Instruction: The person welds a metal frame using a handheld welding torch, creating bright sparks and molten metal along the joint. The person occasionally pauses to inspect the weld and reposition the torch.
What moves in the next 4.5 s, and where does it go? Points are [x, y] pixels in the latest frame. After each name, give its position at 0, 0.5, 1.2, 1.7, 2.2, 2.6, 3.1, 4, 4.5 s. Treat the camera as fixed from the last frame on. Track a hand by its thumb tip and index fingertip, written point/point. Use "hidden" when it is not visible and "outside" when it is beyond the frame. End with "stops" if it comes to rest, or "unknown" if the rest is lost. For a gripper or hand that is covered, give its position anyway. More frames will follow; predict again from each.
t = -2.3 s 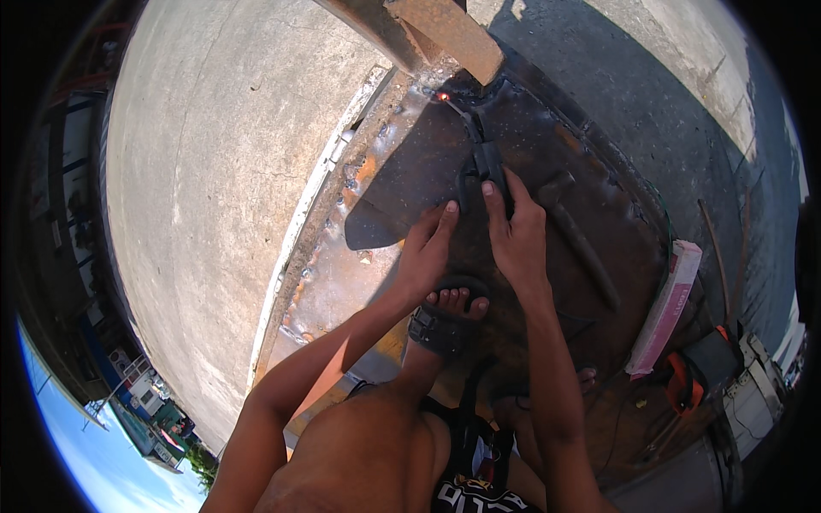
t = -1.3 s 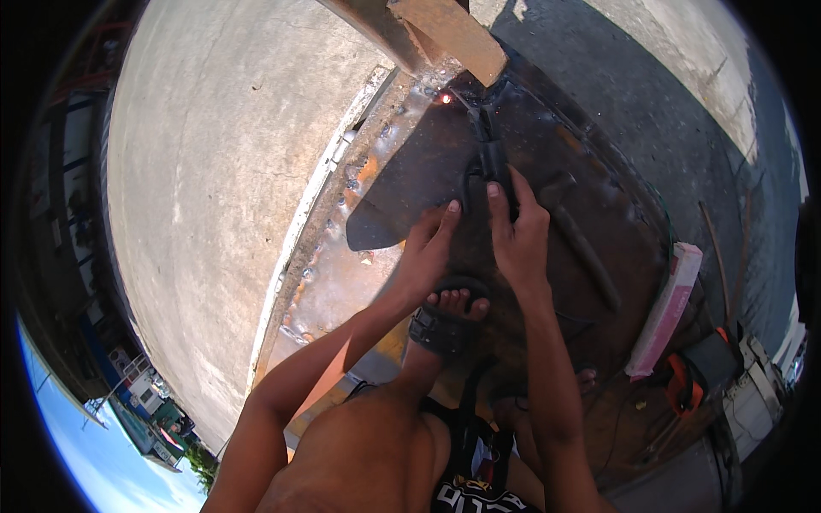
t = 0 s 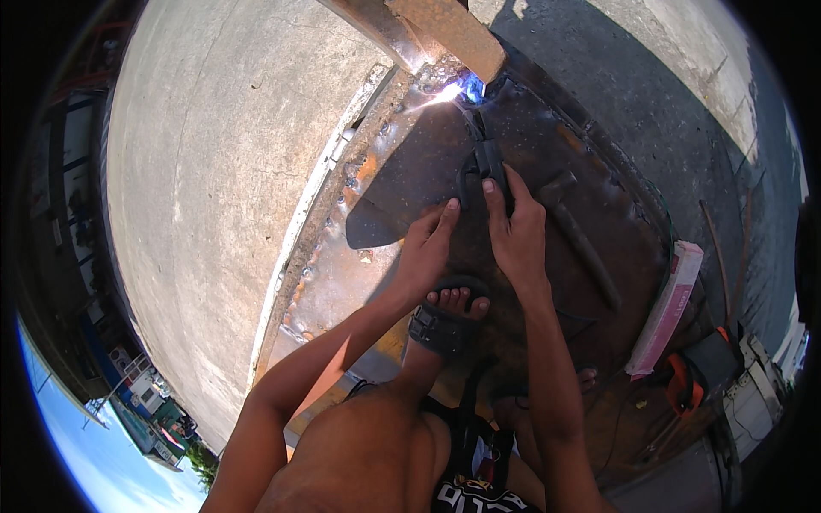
black welding electrode holder with rod: [488, 155] [492, 155] [486, 157] [488, 158] [487, 157] [486, 157] [485, 155] [497, 146] [496, 137]
left hand: [451, 202]/[460, 214] [452, 204]/[461, 209] [449, 204]/[458, 210] [451, 205]/[459, 212] [450, 205]/[457, 211] [450, 205]/[458, 211] [449, 203]/[459, 214] [467, 199]/[473, 209] [472, 193]/[479, 213]
right hand: [487, 180]/[493, 170] [491, 182]/[495, 169] [486, 180]/[492, 169] [487, 182]/[491, 175] [487, 181]/[492, 172] [488, 180]/[492, 169] [486, 179]/[491, 169] [502, 171]/[511, 164] [505, 159]/[512, 152]

